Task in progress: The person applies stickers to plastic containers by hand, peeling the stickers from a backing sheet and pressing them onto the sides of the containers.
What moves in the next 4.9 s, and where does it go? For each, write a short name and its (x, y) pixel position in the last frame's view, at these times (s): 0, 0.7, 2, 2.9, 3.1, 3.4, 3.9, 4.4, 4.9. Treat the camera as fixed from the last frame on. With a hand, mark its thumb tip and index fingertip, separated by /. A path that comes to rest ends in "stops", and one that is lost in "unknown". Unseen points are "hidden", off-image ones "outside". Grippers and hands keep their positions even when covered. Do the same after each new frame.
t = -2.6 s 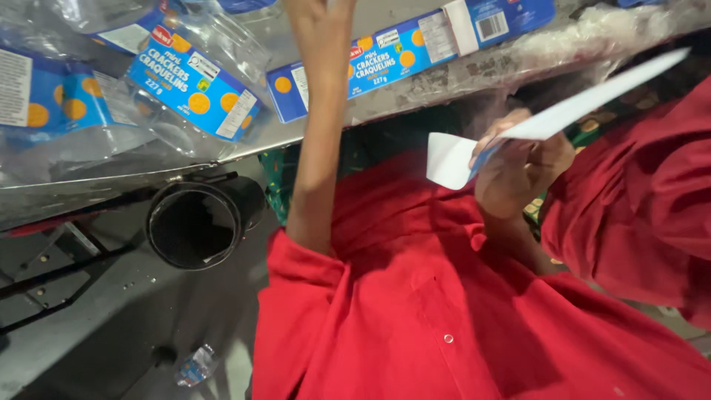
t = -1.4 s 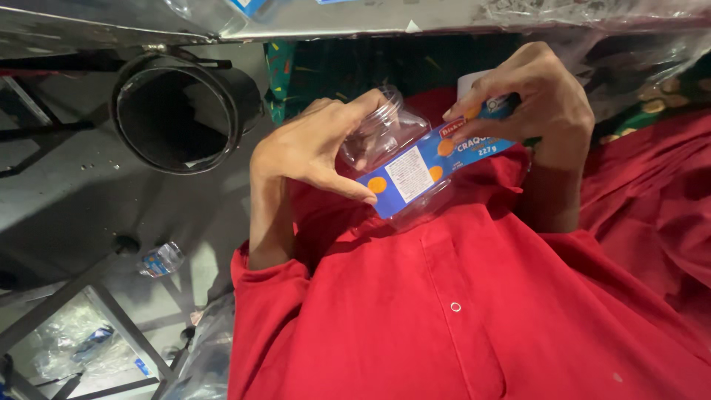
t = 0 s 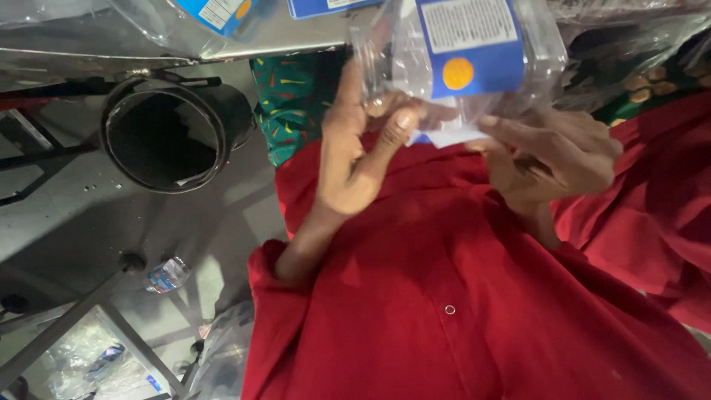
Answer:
clear plastic jar: (461, 58) (455, 160) hidden hidden hidden hidden hidden hidden hidden
blue cracker label: (472, 44) (499, 174) outside outside outside outside (353, 108) (429, 93) (411, 72)
left hand: (409, 109)/(368, 33) (479, 200)/(476, 130) (289, 20)/outside (315, 40)/outside (316, 41)/outside (354, 67)/(305, 15) (296, 101)/(302, 90) (415, 130)/(403, 124) (424, 143)/(428, 133)
right hand: (479, 137)/(491, 124) (465, 65)/outside (396, 23)/outside outside outside outside (375, 109)/(372, 87) (443, 74)/(460, 63) (485, 73)/(476, 93)

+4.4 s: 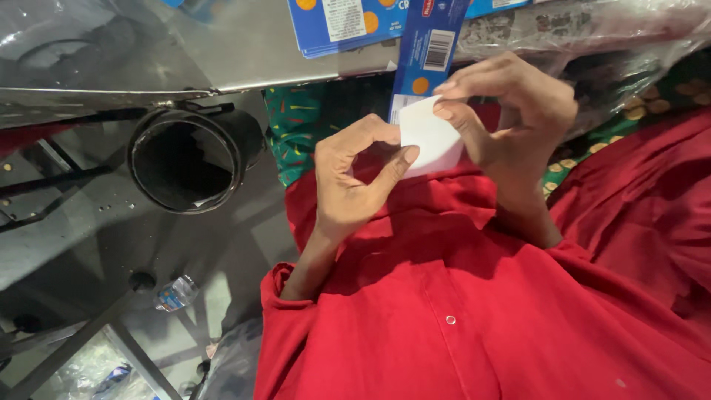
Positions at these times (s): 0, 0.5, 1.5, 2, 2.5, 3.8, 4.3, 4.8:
blue cracker label: (428, 117) (411, 97) (262, 135) (404, 204) (415, 206) (490, 261) (600, 54) (619, 80)
left hand: (416, 150)/(404, 145) (425, 162)/(428, 153) (165, 136)/(151, 124) (395, 189)/(388, 172) (429, 175)/(418, 166) (548, 181)/(555, 167) unknown
right hand: (441, 99)/(456, 90) (480, 97)/(473, 116) (412, 175)/(415, 145) (445, 147)/(470, 117) (427, 179)/(466, 141) (531, 118)/(569, 67) (586, 79)/(581, 86) (640, 63)/(620, 61)

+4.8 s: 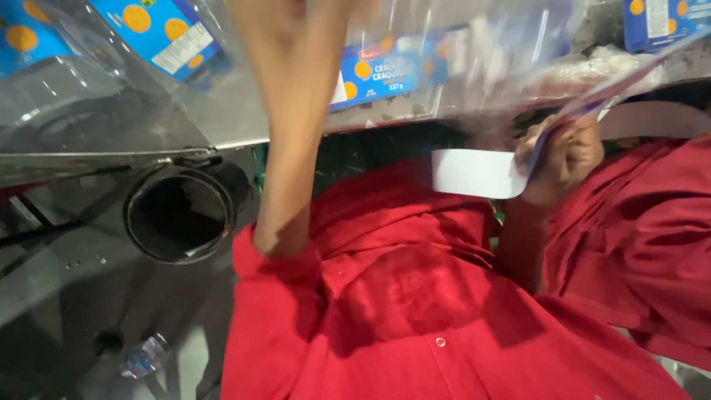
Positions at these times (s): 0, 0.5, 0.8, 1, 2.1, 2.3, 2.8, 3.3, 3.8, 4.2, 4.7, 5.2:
clear plastic jar: hidden (355, 237) (355, 247) (357, 248) (362, 250) (377, 212) (320, 140) (355, 155) (367, 163) hidden hidden hidden
blue cracker label: (550, 139) (450, 207) (401, 240) (399, 240) (365, 256) (367, 206) (328, 135) (372, 151) (386, 157) hidden hidden hidden
blue cracker label: (417, 64) (417, 64) (417, 64) (417, 64) (417, 64) (417, 64) (417, 64) (417, 64) (417, 64) (445, 177) (405, 155) (394, 154)
right hand: (563, 127)/(548, 124) (468, 172)/(473, 154) (413, 221)/(403, 201) (411, 218)/(400, 201) (386, 224)/(370, 209) (391, 207)/(399, 181) (383, 217)/(417, 200) (397, 195)/(406, 190) (423, 167)/(453, 147) (479, 132)/(513, 115) (428, 137)/(435, 131) (406, 145)/(410, 139)

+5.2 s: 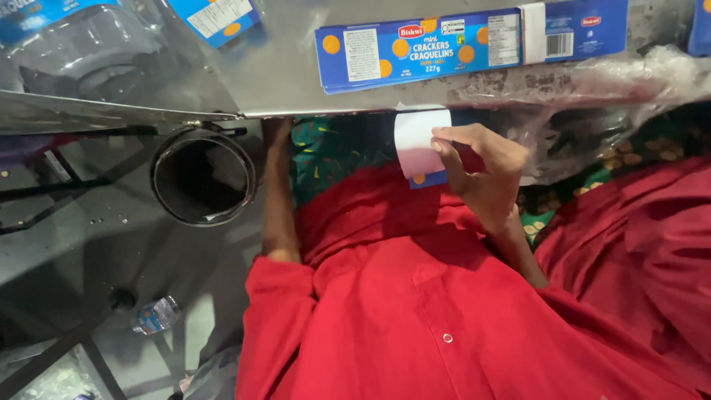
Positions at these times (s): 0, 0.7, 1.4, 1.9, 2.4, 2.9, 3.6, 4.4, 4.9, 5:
blue cracker label: (422, 144) (418, 142) (426, 135) (347, 151) (416, 160) (406, 154) (437, 169) (447, 176) (297, 201) (344, 221)
small white backing strip: hidden hidden hidden hidden hidden hidden hidden (555, 118) (449, 166) (453, 174)
left hand: (292, 87)/(285, 73) (309, 102)/(301, 85) (326, 148)/(322, 136) (317, 131)/(359, 128) (434, 182)/(433, 163) (432, 173)/(432, 163) (446, 181)/(447, 173) (443, 182)/(440, 176) (160, 148)/(175, 151) (251, 164)/(260, 171)
right hand: (438, 137)/(443, 131) (435, 133)/(438, 124) (452, 113)/(455, 106) (408, 209)/(407, 212) (447, 140)/(463, 121) (444, 143)/(445, 142) (562, 109)/(540, 128) (564, 126)/(552, 136) (452, 168)/(462, 149) (462, 166)/(478, 140)

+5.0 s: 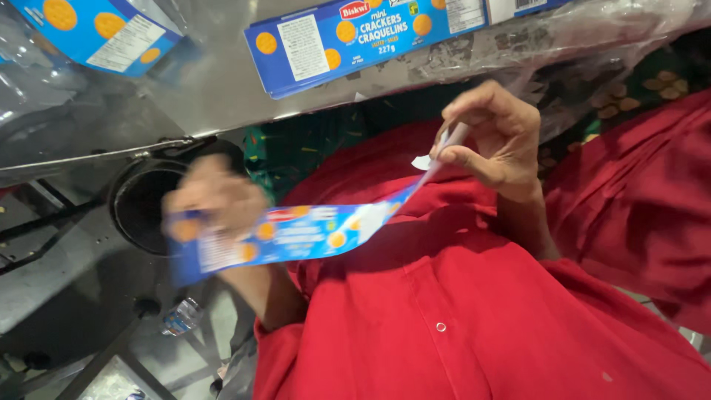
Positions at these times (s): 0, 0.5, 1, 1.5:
blue cracker label: (322, 228) (403, 200) (413, 210) (411, 210)
small white backing strip: (431, 159) (455, 117) (455, 148) (421, 154)
left hand: (208, 191)/(219, 196) (412, 181)/(409, 173) (420, 191)/(420, 187) (424, 186)/(428, 174)
right hand: (439, 148)/(453, 117) (444, 134)/(474, 129) (494, 126)/(482, 145) (420, 169)/(429, 164)

